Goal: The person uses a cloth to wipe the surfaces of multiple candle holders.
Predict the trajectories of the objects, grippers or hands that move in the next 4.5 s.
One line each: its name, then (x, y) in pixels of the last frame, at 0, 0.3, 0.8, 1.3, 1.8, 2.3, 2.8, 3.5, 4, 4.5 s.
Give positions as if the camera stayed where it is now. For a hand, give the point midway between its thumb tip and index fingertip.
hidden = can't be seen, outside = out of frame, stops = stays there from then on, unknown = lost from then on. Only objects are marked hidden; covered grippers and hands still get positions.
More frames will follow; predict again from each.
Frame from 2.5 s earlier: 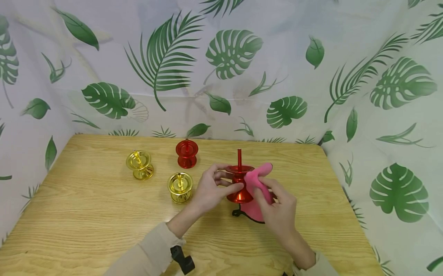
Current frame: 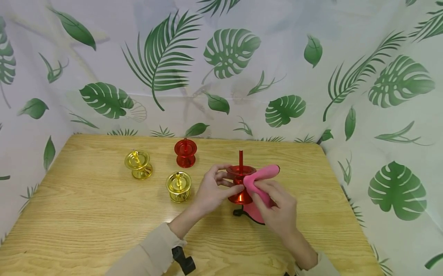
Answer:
red candle holder: (241, 184) (239, 184) (233, 179) (228, 175) (224, 173) (224, 169) stops
pink cloth with black trim: (258, 192) (257, 196) (263, 196) (267, 197) stops
left hand: (243, 173) (242, 173) (236, 170) (232, 168) (228, 167) (228, 165) (227, 173) (191, 194) (179, 184) (188, 182)
right hand: (257, 184) (261, 179) (272, 175) (279, 174) stops

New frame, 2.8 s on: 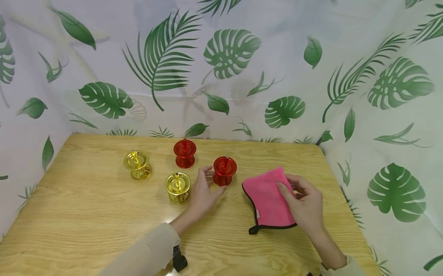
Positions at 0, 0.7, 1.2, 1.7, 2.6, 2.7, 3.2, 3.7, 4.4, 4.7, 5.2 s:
pink cloth with black trim: (269, 199) (269, 200) (267, 199) (267, 199) (265, 198) (265, 198) (254, 197) (243, 200) (239, 210) (236, 202) (227, 188)
gold candle holder: (178, 187) (178, 187) (178, 187) (178, 187) (178, 188) (178, 189) (184, 187) (201, 192) (213, 197) stops
left hand: (226, 174) (191, 195) (178, 184) (187, 183) (192, 183) (193, 183) (200, 183) (214, 188) (225, 193) stops
right hand: (281, 177) (282, 177) (281, 177) (280, 177) (278, 177) (278, 177) (267, 176) (253, 178) (235, 187) (229, 191) (227, 199)

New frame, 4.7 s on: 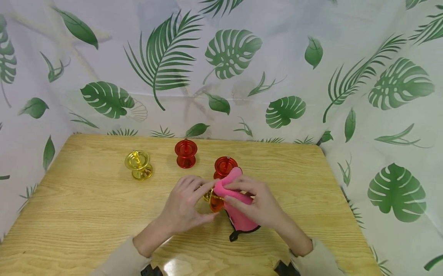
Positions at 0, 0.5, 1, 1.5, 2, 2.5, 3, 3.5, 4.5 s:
pink cloth with black trim: (237, 202) (228, 188) (237, 213) (236, 214) (238, 211) (244, 218) (235, 213) (231, 217) (234, 219)
right hand: (230, 191) (228, 199) (239, 203) (233, 199) (240, 198) (244, 191) (240, 190) (234, 197) (234, 203)

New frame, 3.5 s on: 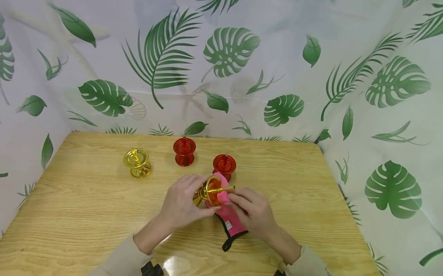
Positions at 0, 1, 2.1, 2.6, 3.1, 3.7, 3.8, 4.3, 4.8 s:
pink cloth with black trim: (229, 215) (232, 216) (233, 219) (231, 219) (233, 219) (225, 227) (225, 227) (230, 218) (232, 212)
right hand: (232, 195) (232, 200) (234, 197) (232, 197) (238, 195) (225, 192) (225, 193) (232, 196) (242, 189)

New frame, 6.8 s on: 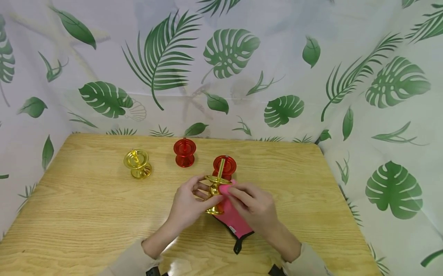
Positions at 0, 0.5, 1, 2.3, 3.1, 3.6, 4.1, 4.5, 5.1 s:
pink cloth with black trim: (233, 215) (233, 213) (233, 214) (238, 217) (256, 204) (252, 207) (243, 205) (233, 189) (239, 188)
gold candle holder: (215, 194) (214, 194) (215, 194) (213, 191) (217, 201) (224, 210) (222, 209) (219, 207) (216, 207)
left hand: (223, 181) (221, 182) (222, 182) (223, 180) (225, 196) (232, 204) (229, 202) stops
right hand: (233, 188) (235, 186) (236, 186) (247, 190) (259, 179) (243, 183) (240, 193) (239, 198) (236, 207)

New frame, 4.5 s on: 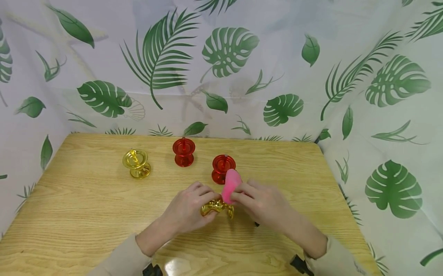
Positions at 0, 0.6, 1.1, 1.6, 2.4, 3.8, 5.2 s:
pink cloth with black trim: (232, 189) (238, 188) (238, 200) (228, 195) (241, 195) (241, 202) (235, 203)
gold candle holder: (218, 206) (215, 207) (221, 213) (221, 214) (214, 208) (213, 189) (219, 187)
left hand: (226, 200) (226, 200) (228, 205) (229, 206) (226, 203) (223, 186) (225, 177)
right hand: (238, 197) (235, 206) (236, 195) (237, 199) (238, 219) (257, 172) (250, 175)

